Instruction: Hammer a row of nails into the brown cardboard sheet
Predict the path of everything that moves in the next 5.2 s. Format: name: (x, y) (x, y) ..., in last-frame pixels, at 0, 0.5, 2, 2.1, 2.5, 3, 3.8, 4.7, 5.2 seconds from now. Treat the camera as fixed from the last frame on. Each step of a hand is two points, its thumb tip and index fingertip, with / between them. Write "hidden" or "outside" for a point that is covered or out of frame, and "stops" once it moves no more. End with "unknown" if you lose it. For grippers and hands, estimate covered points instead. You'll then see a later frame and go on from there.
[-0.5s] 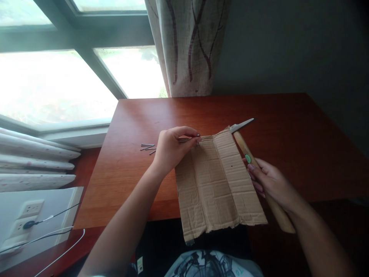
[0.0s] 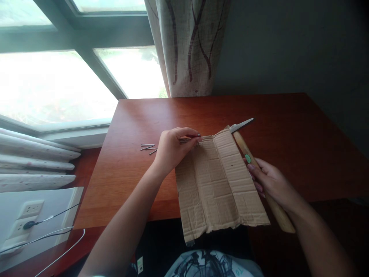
wooden-handled hammer: (254, 165) (273, 158) (252, 164) (250, 165) (251, 163) stops
left hand: (200, 139)/(200, 139) (200, 142)/(201, 143) (199, 142)/(201, 143) (199, 142)/(201, 143) (199, 142)/(201, 143) (199, 142)/(201, 143) (199, 153)/(195, 142) stops
right hand: (247, 164)/(247, 170) (267, 160)/(258, 155) (247, 173)/(234, 161) (247, 173)/(234, 164) (246, 174)/(233, 161) (247, 175)/(234, 163) (247, 176)/(234, 164) (245, 173)/(232, 163) (250, 174)/(233, 157)

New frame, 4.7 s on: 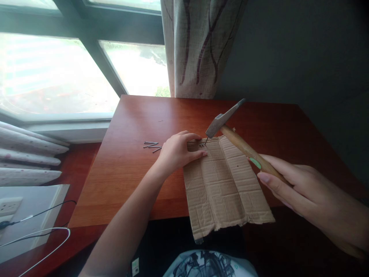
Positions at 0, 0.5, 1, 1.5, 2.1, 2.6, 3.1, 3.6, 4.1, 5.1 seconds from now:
wooden-handled hammer: (258, 162) (261, 161) (258, 160) (260, 158) (259, 157) (258, 157) (253, 163) (255, 164) (251, 166) (269, 162)
right hand: (256, 172)/(239, 162) (261, 172)/(241, 157) (256, 170)/(238, 158) (258, 169)/(239, 155) (257, 170)/(238, 156) (256, 169)/(237, 154) (251, 173)/(234, 158) (251, 172)/(235, 160) (248, 172)/(234, 161) (264, 171)/(252, 162)

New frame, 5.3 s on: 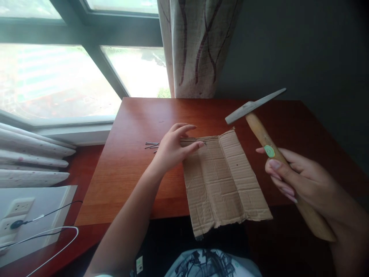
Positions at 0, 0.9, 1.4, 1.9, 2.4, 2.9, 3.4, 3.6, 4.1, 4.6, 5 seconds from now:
wooden-handled hammer: (273, 157) (260, 166) (257, 168) (250, 166) stops
small steel nail: (155, 152) (163, 149) (158, 153) (168, 157) (170, 157) (167, 150) (198, 136) (211, 134) (212, 137) stops
left hand: (201, 142)/(197, 130) (158, 152)/(156, 155) (159, 152)/(159, 153) (167, 157)/(168, 158) (167, 156)/(170, 158) (166, 151)/(166, 149) (195, 137)/(190, 131) (212, 135)/(207, 132) (212, 136)/(211, 136) (213, 137)/(213, 138) (213, 137)/(211, 139)
right hand: (268, 161)/(259, 156) (255, 164)/(247, 164) (252, 166)/(250, 171) (244, 168)/(239, 165) (243, 168)/(239, 165) (243, 168)/(238, 164) (242, 168)/(238, 164) (243, 167)/(238, 164) (244, 166)/(238, 164) (244, 166)/(238, 164) (242, 168)/(238, 165)

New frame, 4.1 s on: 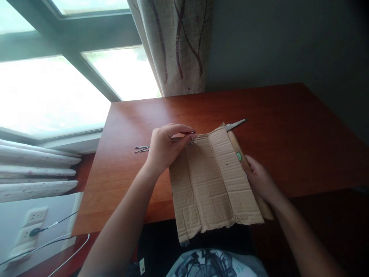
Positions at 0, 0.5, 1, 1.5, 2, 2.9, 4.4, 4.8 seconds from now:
wooden-handled hammer: (243, 162) (243, 162) (243, 161) (244, 161) (247, 159) (256, 154) (253, 156) (254, 156)
small steel nail: (192, 137) (194, 138) (194, 138) (194, 138) (188, 140) (187, 140) (183, 144) (183, 144)
left hand: (194, 136)/(194, 135) (196, 136)/(196, 137) (196, 137)/(196, 138) (197, 138)/(197, 140) (196, 139)/(197, 140) (194, 139)/(196, 140) (187, 146)/(188, 139) (190, 149)/(190, 141)

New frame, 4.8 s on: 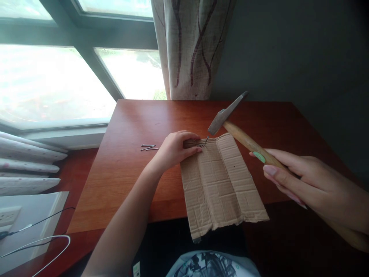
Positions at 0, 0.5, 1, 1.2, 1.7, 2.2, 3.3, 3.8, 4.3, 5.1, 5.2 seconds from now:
wooden-handled hammer: (264, 158) (263, 159) (259, 159) (262, 155) (261, 160) (254, 163) (253, 165) (261, 163) (270, 164) (265, 165) (265, 165)
right hand: (259, 171)/(246, 163) (259, 170)/(243, 162) (254, 168)/(239, 162) (257, 169)/(241, 157) (255, 171)/(239, 160) (252, 170)/(236, 161) (247, 171)/(234, 164) (257, 174)/(245, 167) (267, 174)/(265, 180) (260, 171)/(249, 171) (260, 170)/(247, 169)

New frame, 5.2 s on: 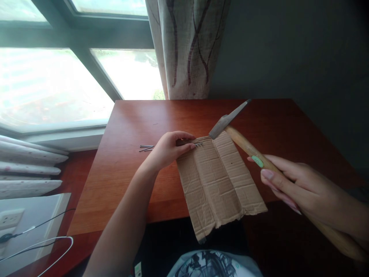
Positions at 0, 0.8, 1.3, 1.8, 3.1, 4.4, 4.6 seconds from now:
wooden-handled hammer: (264, 164) (261, 165) (260, 165) (260, 165) (276, 167) (268, 170) (267, 170)
small steel nail: (146, 151) (146, 151) (146, 151) (146, 151) (152, 152) (156, 165) (144, 154)
left hand: (196, 146)/(197, 142) (193, 143)/(192, 139) (194, 144)/(192, 140) (191, 138)/(191, 137) (149, 155)/(149, 155) (156, 168)/(157, 170) (142, 150)/(145, 148)
right hand: (259, 170)/(246, 169) (256, 171)/(252, 176) (256, 171)/(251, 175) (256, 171)/(250, 175) (274, 176)/(259, 168) (265, 175)/(249, 169) (264, 176)/(249, 170)

